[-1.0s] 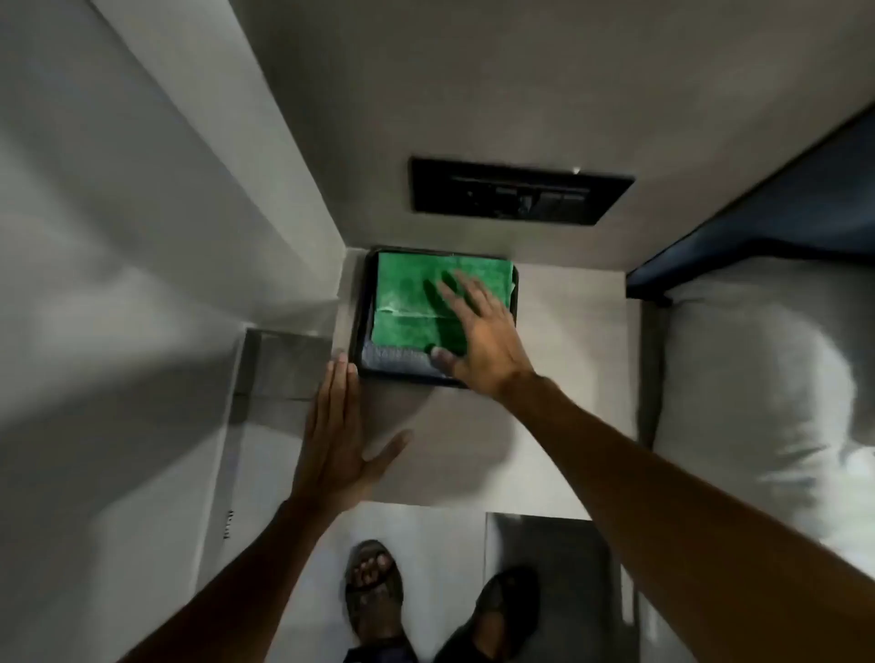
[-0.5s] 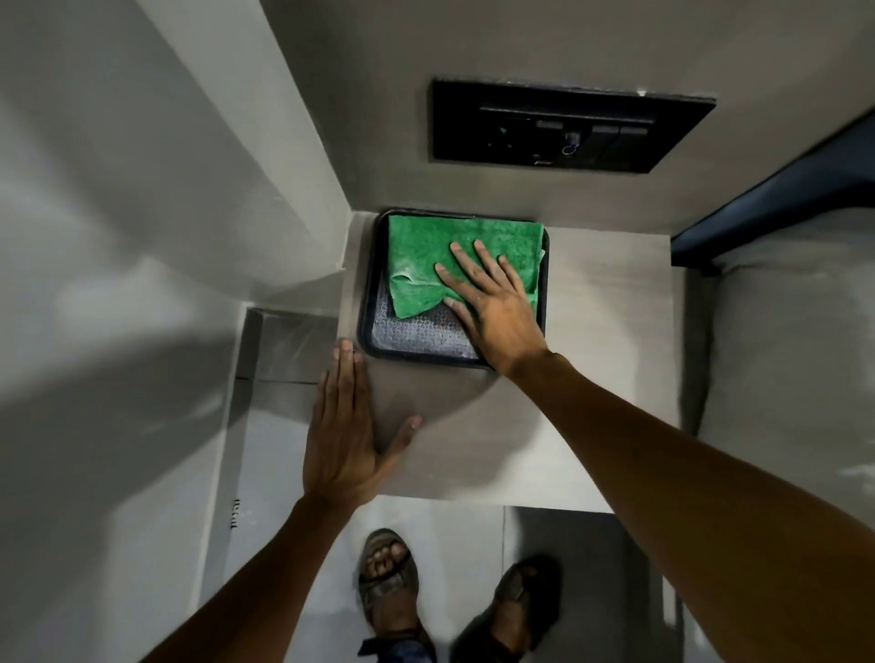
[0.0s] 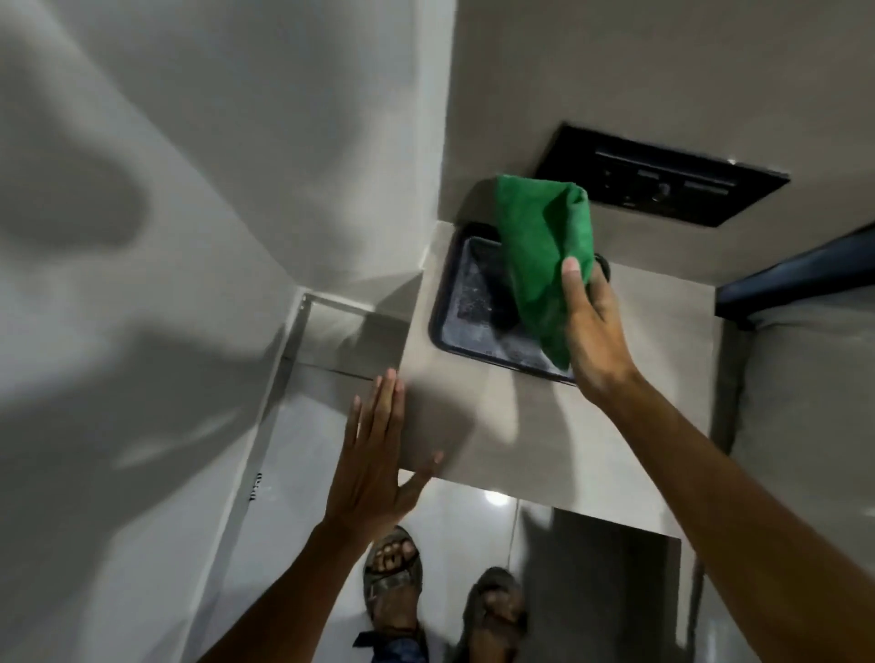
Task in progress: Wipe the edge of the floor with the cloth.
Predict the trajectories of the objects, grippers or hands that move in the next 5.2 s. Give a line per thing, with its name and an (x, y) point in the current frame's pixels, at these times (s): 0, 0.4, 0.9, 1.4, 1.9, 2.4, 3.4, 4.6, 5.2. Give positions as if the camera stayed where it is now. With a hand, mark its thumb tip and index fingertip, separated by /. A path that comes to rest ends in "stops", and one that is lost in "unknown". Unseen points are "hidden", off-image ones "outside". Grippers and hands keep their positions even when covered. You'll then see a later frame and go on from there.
green cloth: (544, 260) (300, 385) (247, 454) (281, 491) (277, 494) (271, 517) (272, 517) (281, 513) (287, 490)
left hand: (439, 451)/(397, 383) (317, 543)/(261, 497) (267, 578)/(225, 575) (288, 578)/(247, 583) (282, 585)/(241, 586) (283, 590)/(240, 587) stops
right hand: (567, 264)/(551, 254) (338, 359)/(303, 355) (271, 464)/(261, 458) (301, 517)/(273, 500) (279, 519)/(260, 494) (284, 539)/(255, 524) (273, 548)/(252, 521) (289, 551)/(261, 520) (284, 510)/(276, 494)

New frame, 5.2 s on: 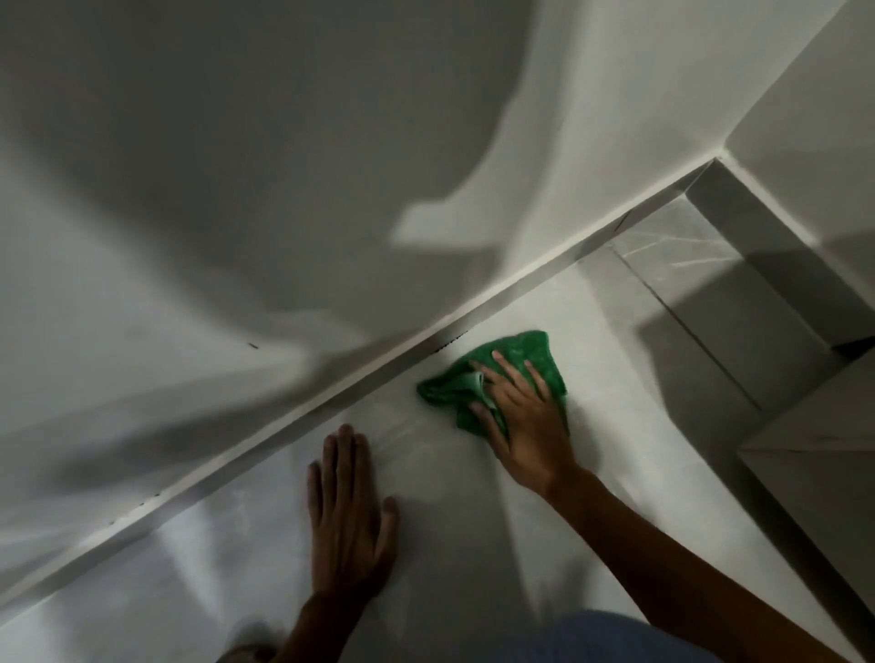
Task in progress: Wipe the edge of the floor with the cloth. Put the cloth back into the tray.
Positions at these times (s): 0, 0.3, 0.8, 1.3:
green cloth: (498, 379) (501, 504) outside hidden
left hand: (388, 500)/(355, 441) (381, 501)/(362, 444) (518, 420)/(496, 340) unknown
right hand: (479, 399)/(476, 372) (472, 520)/(483, 483) outside unknown

